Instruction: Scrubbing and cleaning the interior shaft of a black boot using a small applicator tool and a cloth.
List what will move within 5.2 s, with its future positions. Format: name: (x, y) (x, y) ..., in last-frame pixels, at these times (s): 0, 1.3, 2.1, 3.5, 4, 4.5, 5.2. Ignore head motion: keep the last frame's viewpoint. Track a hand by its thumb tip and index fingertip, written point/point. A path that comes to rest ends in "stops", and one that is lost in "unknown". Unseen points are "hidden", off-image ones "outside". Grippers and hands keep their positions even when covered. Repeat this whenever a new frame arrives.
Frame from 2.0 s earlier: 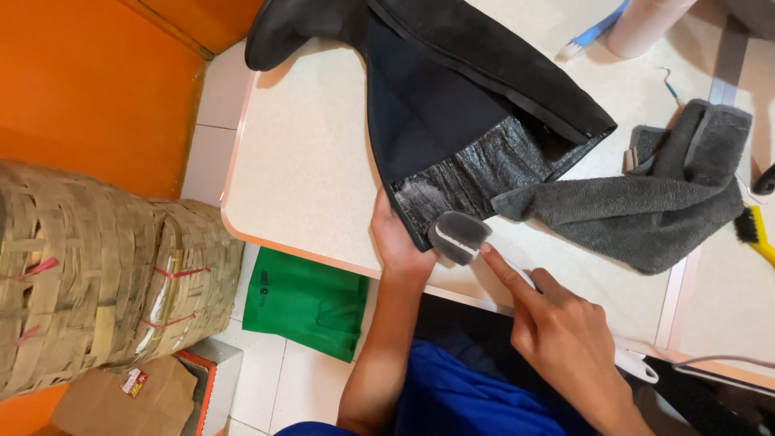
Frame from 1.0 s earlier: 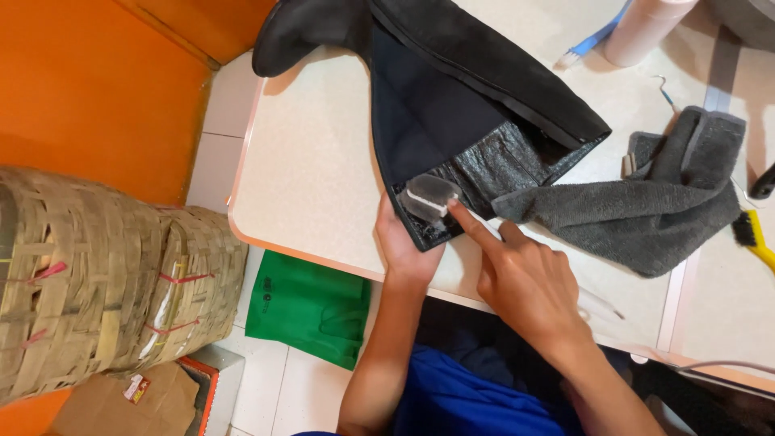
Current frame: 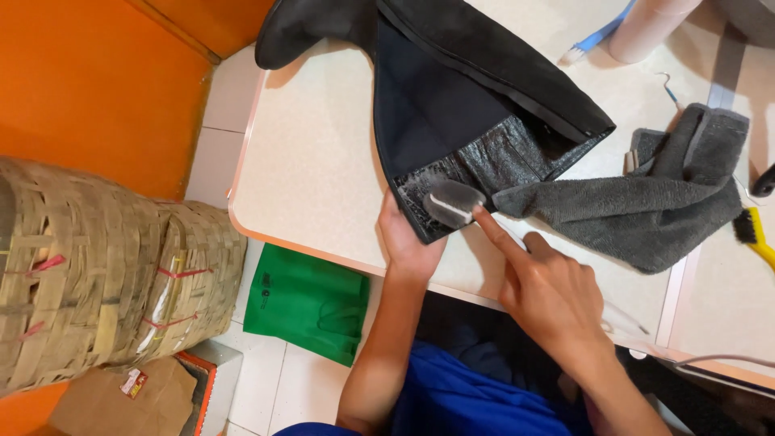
white-handled brush with gray head: (493, 220) (489, 230) (481, 233) (491, 253) (491, 256) (492, 246) (493, 240)
left hand: (402, 178)/(423, 166) (468, 209)/(371, 192) (462, 212)/(373, 188) (399, 189)/(415, 187) (397, 194)/(414, 189) (406, 188)/(420, 177) (411, 191)/(418, 172)
right hand: (514, 265)/(482, 208) (517, 285)/(477, 216) (511, 290)/(470, 222) (522, 297)/(479, 236) (523, 304)/(479, 236) (521, 298)/(483, 229) (524, 290)/(485, 223)

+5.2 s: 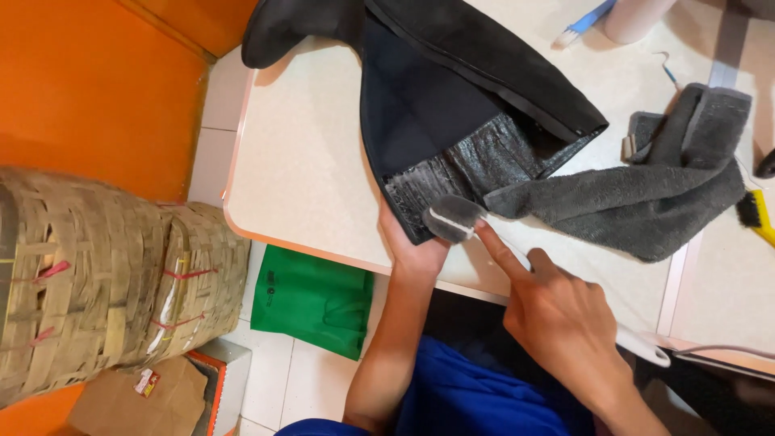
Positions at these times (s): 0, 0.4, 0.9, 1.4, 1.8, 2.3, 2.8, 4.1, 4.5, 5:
white-handled brush with gray head: (493, 235) (495, 240) (482, 237) (475, 210) (473, 212) (481, 237) (498, 242) (482, 204) (496, 238) (504, 250)
left hand: (409, 187)/(416, 167) (443, 202)/(413, 168) (448, 197)/(427, 176) (417, 192)/(415, 169) (403, 184)/(420, 171) (401, 179)/(417, 165) (434, 198)/(419, 173) (404, 179)/(425, 163) (403, 180)/(422, 166) (430, 196)/(420, 170)
right hand: (525, 285)/(484, 218) (525, 292)/(483, 224) (517, 288)/(474, 223) (507, 267)/(466, 199) (502, 260)/(459, 199) (520, 285)/(472, 216) (531, 295)/(488, 227) (517, 265)/(472, 199) (527, 290)/(486, 223) (533, 302)/(492, 233)

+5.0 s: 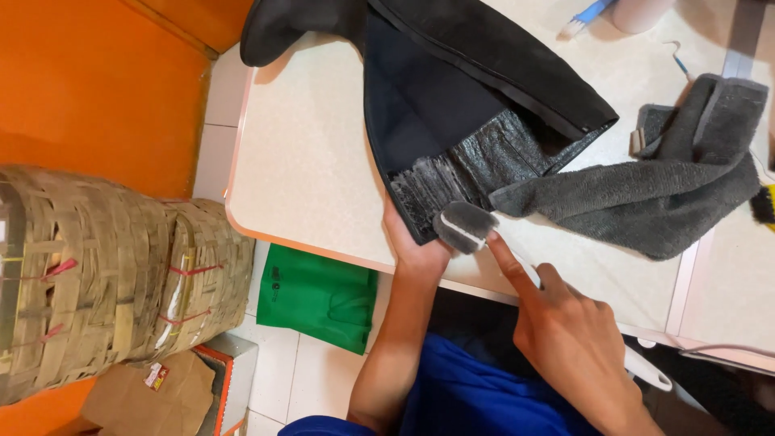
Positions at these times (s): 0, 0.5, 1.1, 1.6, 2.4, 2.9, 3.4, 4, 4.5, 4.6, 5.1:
white-handled brush with gray head: (504, 247) (492, 256) (490, 254) (472, 233) (492, 247) (496, 245) (486, 243) (485, 244) (477, 235) (476, 236) (486, 241)
left hand: (429, 193)/(419, 167) (418, 194)/(421, 185) (397, 192)/(414, 183) (398, 197)/(414, 188) (444, 202)/(421, 178) (424, 192)/(422, 175) (448, 217)/(400, 187) (395, 188)/(416, 172) (390, 201)/(408, 186) (390, 196)/(412, 183) (414, 199)/(401, 174)
right hand: (534, 299)/(492, 230) (517, 301)/(479, 238) (521, 300)/(478, 236) (504, 285)/(465, 220) (525, 298)/(483, 230) (524, 297)/(486, 230) (515, 295)/(473, 227) (515, 292)/(472, 225) (510, 288)/(461, 221) (514, 288)/(465, 221) (520, 295)/(469, 225)

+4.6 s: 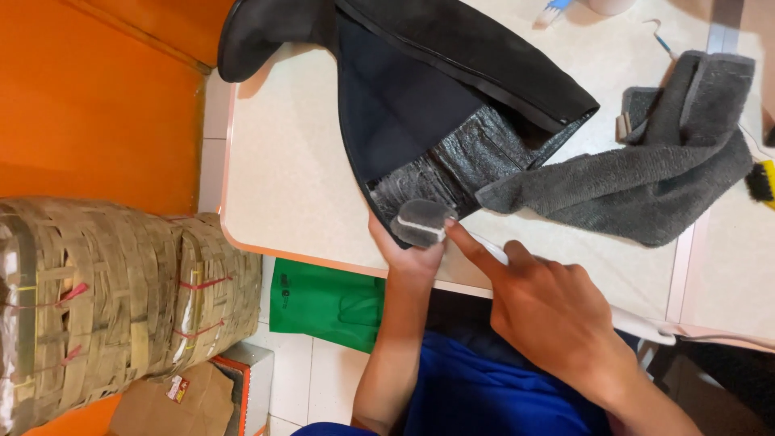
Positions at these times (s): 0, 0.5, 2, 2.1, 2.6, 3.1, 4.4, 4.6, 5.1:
white-handled brush with gray head: (464, 235) (474, 239) (463, 212) (481, 241) (460, 232) (437, 215) (463, 234) (469, 236) (484, 240)
left hand: (380, 199)/(400, 184) (401, 201)/(388, 176) (387, 183)/(402, 163) (385, 190)/(401, 170) (396, 199)/(398, 181) (381, 199)/(400, 187) (381, 196)/(399, 187) (385, 191)/(402, 184) (414, 194)/(398, 170)
right hand: (505, 285)/(450, 220) (512, 291)/(456, 224) (503, 272)/(454, 207) (513, 296)/(467, 229) (498, 278)/(454, 218) (476, 266)/(427, 208) (505, 283)/(452, 222) (506, 282)/(458, 220) (517, 289)/(471, 224)

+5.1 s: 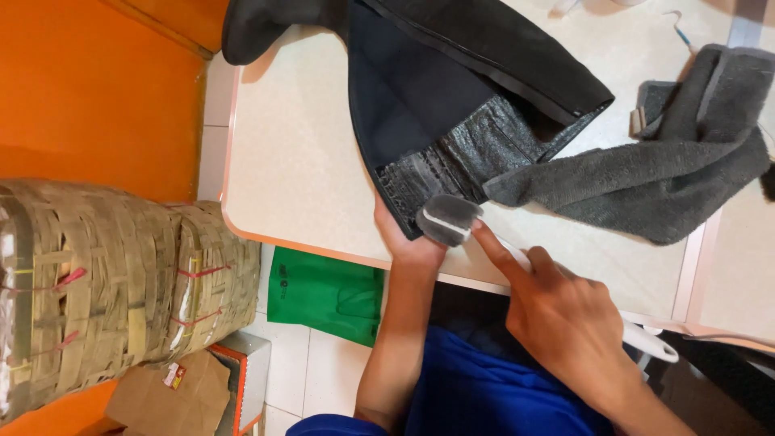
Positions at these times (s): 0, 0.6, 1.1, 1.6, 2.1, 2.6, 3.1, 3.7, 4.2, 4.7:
white-handled brush with gray head: (490, 236) (487, 231) (493, 242) (484, 249) (454, 228) (449, 204) (465, 198) (460, 198) (466, 195) (472, 197)
left hand: (420, 189)/(403, 165) (390, 176)/(412, 155) (394, 179)/(405, 158) (391, 192)/(412, 179) (385, 195)/(405, 184) (388, 183)/(405, 172) (393, 176)/(408, 155) (393, 178)/(409, 163) (396, 175)/(410, 156) (396, 177)/(411, 156)
right hand: (522, 286)/(478, 220) (523, 280)/(478, 216) (527, 292)/(481, 228) (513, 294)/(472, 234) (491, 274)/(448, 216) (484, 258)/(441, 197) (501, 253)/(458, 189) (501, 253)/(450, 191) (505, 250)/(455, 187) (509, 253)/(461, 189)

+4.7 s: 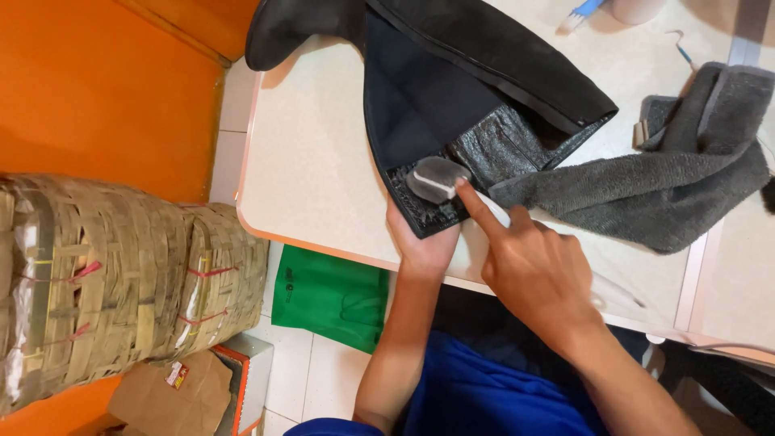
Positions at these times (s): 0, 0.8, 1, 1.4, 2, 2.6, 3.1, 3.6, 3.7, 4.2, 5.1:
white-handled brush with gray head: (477, 197) (497, 231) (487, 224) (480, 239) (495, 237) (493, 236) (506, 242) (496, 235) (508, 241) (508, 235) (469, 196)
left hand: (404, 177)/(419, 158) (444, 200)/(414, 168) (412, 183)/(416, 163) (394, 195)/(409, 189) (417, 199)/(402, 178) (399, 197)/(418, 186) (400, 187)/(416, 172) (448, 206)/(413, 174) (446, 208)/(413, 176) (454, 199)/(426, 169) (436, 183)/(421, 163)
right hand: (512, 253)/(467, 189) (530, 289)/(487, 216) (519, 275)/(477, 208) (516, 286)/(470, 221) (527, 285)/(479, 220) (525, 285)/(479, 219) (541, 294)/(491, 226) (533, 289)/(487, 219) (543, 296)/(495, 225) (541, 294)/(496, 222) (502, 251)/(464, 188)

